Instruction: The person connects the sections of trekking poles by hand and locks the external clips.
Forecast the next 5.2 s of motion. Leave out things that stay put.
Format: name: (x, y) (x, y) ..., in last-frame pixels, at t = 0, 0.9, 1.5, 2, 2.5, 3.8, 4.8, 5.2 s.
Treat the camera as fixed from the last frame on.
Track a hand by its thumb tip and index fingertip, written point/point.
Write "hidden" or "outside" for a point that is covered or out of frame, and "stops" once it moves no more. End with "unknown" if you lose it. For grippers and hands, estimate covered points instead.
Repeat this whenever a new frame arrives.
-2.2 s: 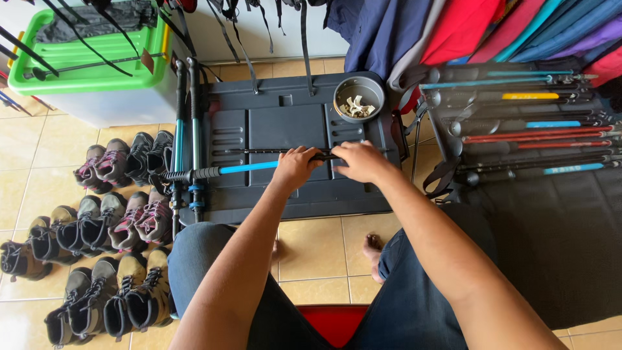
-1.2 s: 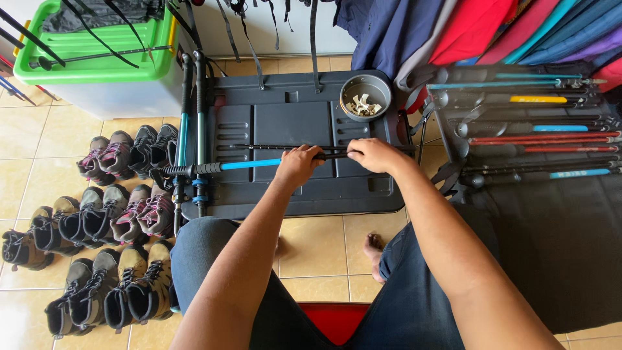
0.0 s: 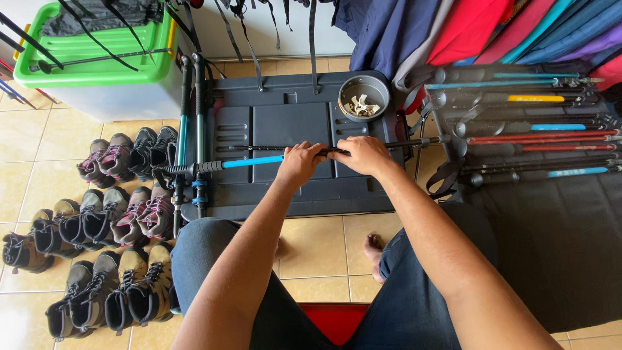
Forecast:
blue trekking pole handle section: (248, 162) (239, 153) (241, 157) (246, 158) (245, 160) (247, 164) (253, 169) (253, 169)
black pole shaft with white markings: (384, 146) (391, 139) (392, 138) (397, 140) (396, 140) (420, 140) (378, 151) (322, 141)
left hand: (328, 157)/(325, 147) (325, 151)/(322, 139) (325, 152)/(323, 141) (326, 153)/(325, 143) (326, 156)/(323, 145) (326, 163)/(324, 153) (309, 149)/(307, 144) (257, 133)/(251, 129)
right hand: (327, 157)/(345, 157) (334, 147)/(353, 149) (341, 150)/(345, 143) (336, 147)/(349, 150) (339, 153)/(340, 146) (342, 140)/(360, 142) (320, 155)/(311, 139) (345, 148)/(341, 139)

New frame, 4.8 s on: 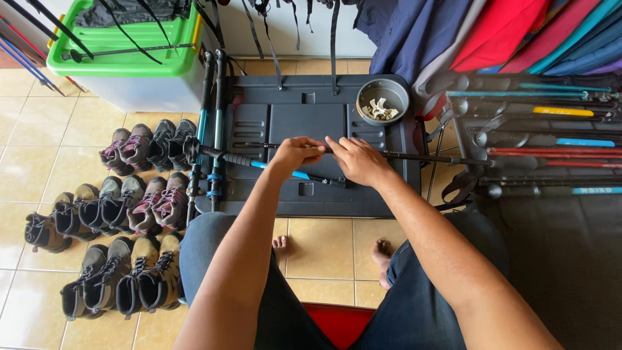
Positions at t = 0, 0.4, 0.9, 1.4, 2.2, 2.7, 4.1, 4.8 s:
blue trekking pole handle section: (267, 167) (267, 167) (267, 167) (267, 167) (302, 151) (316, 157) (325, 163) (339, 160)
black pole shaft with white markings: (394, 156) (337, 143) (323, 138) (326, 141) (326, 140) (326, 140) (329, 156) (340, 152)
thin black pole tip section: (272, 146) (272, 146) (272, 146) (272, 146) (272, 146) (272, 146) (312, 136) (362, 130)
left hand: (325, 150)/(322, 144) (273, 131)/(268, 126) (320, 159)/(323, 155) (320, 155)/(321, 149) (276, 149)/(280, 137) (285, 159)/(284, 156) (297, 157)/(297, 155) (307, 169)/(308, 153)
right hand: (335, 156)/(327, 140) (361, 151)/(357, 142) (338, 142)/(334, 135) (339, 145)/(337, 138) (359, 159)/(356, 150) (371, 161)/(371, 157) (347, 165)/(346, 157) (370, 162)/(370, 152)

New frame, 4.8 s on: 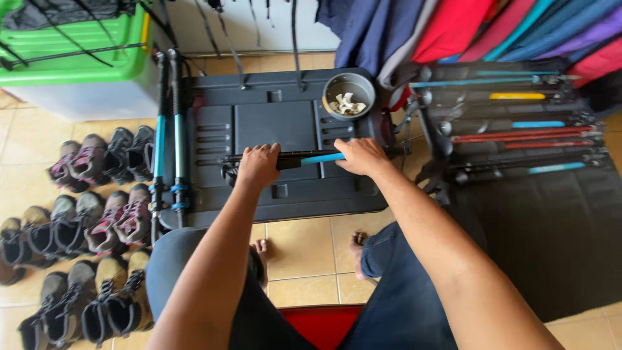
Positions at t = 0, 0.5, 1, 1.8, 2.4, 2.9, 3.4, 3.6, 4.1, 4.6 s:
blue trekking pole handle section: (307, 160) (412, 180) (475, 193) (529, 204) (543, 206) (533, 206) (545, 204) stops
black pole shaft with white markings: (307, 153) (416, 173) (492, 183) (569, 192) (594, 190) (593, 189) (596, 191) (596, 191) hidden hidden
thin black pole tip section: (301, 155) (405, 174) (477, 183) (536, 194) (554, 195) (544, 195) hidden hidden hidden hidden
left hand: (276, 171)/(275, 155) (358, 209)/(349, 184) (426, 232)/(435, 198) (481, 228)/(492, 196) (499, 224)/(513, 197) (486, 221)/(502, 192) (455, 194)/(456, 181) (387, 172)/(388, 166) (209, 175)/(210, 166) (175, 204)/(158, 183)
right hand: (338, 161)/(338, 150) (445, 179)/(442, 162) (507, 184)/(500, 165) (567, 198)/(562, 183) (581, 202)/(579, 186) (573, 206)/(578, 185) (532, 164)/(530, 157) (440, 152)/(432, 146) (292, 172)/(285, 161) (267, 178)/(259, 161)

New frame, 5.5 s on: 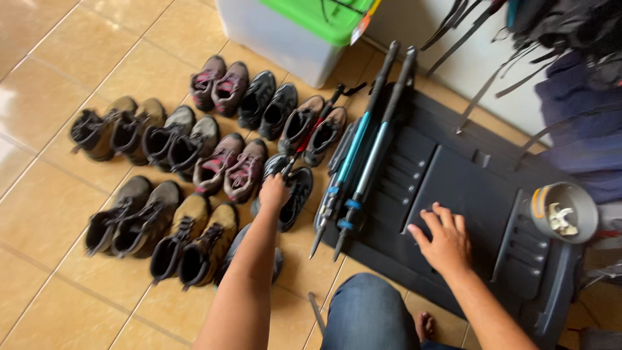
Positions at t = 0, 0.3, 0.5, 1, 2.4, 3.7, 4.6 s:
red trekking pole: (306, 141) (306, 136) (306, 139) (309, 136) (526, 271) (532, 257) (524, 235)
left hand: (283, 186)/(280, 180) (283, 179)/(280, 180) (280, 179)/(278, 181) (291, 178)/(282, 179) (442, 267)/(450, 248) (533, 240)/(490, 215) (534, 245)/(550, 241)
right hand: (411, 229)/(423, 213) (410, 228)/(420, 213) (410, 229)/(420, 214) (410, 230)/(418, 216) (564, 300)/(562, 273) (545, 288)/(550, 278) outside

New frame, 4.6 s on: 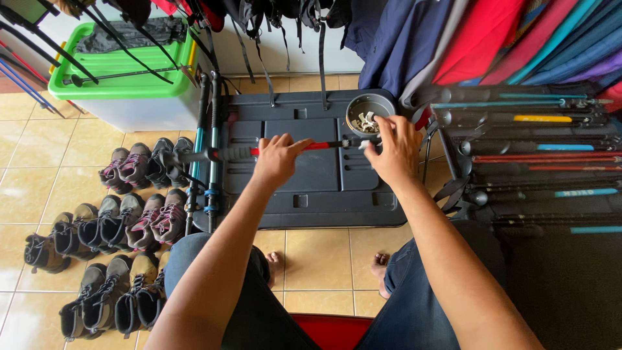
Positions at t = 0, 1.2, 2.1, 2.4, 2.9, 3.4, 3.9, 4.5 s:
red trekking pole: (282, 149) (253, 166) (256, 170) stops
left hand: (299, 151)/(310, 142) (323, 177)/(296, 180) (327, 176)/(295, 184) stops
right hand: (371, 144)/(376, 120) (350, 179)/(350, 174) (351, 180)/(353, 180) (356, 186)/(355, 183) (351, 180)/(348, 176) (350, 184)/(348, 176) (349, 187)/(353, 177) (354, 179)/(349, 175)

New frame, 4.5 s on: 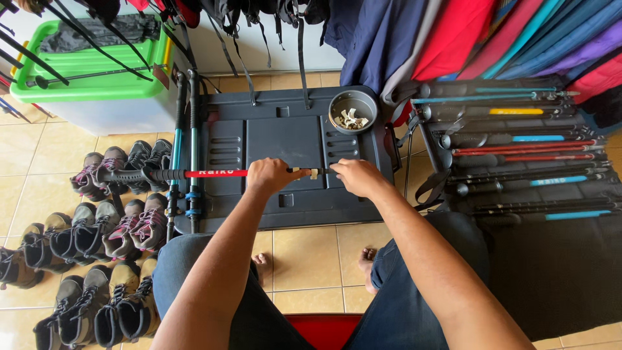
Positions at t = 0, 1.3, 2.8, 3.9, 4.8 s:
red trekking pole: (238, 173) (237, 174) (243, 172) (251, 179) (253, 179)
left hand: (309, 173)/(281, 185) (309, 173)/(281, 184) (313, 166)/(286, 182) (310, 177)/(302, 173) (313, 170)/(299, 171)
right hand: (339, 176)/(334, 172) (347, 177)/(346, 172) (341, 166)/(336, 154) (319, 180)/(324, 165) (318, 178)/(319, 164)

